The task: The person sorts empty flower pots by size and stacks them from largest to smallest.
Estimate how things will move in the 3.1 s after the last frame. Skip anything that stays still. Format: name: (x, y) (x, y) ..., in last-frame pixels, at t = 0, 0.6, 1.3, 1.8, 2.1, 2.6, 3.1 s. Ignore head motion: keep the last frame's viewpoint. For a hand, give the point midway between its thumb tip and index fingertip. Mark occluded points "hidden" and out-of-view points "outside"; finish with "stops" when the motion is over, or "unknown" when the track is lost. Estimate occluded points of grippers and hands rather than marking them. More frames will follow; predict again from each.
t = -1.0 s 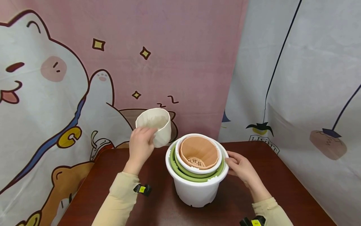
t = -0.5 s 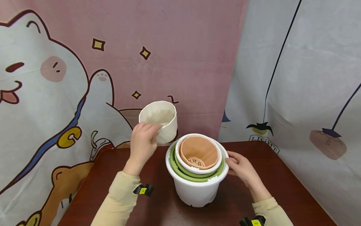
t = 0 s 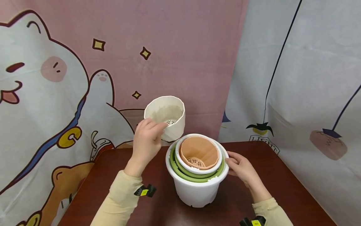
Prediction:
small cream faceted flower pot: (165, 118) (187, 119) (201, 129) (204, 137) (205, 142) (204, 146) (202, 146)
left hand: (167, 128) (184, 130) (195, 139) (201, 144) (203, 149) (201, 155) (200, 157)

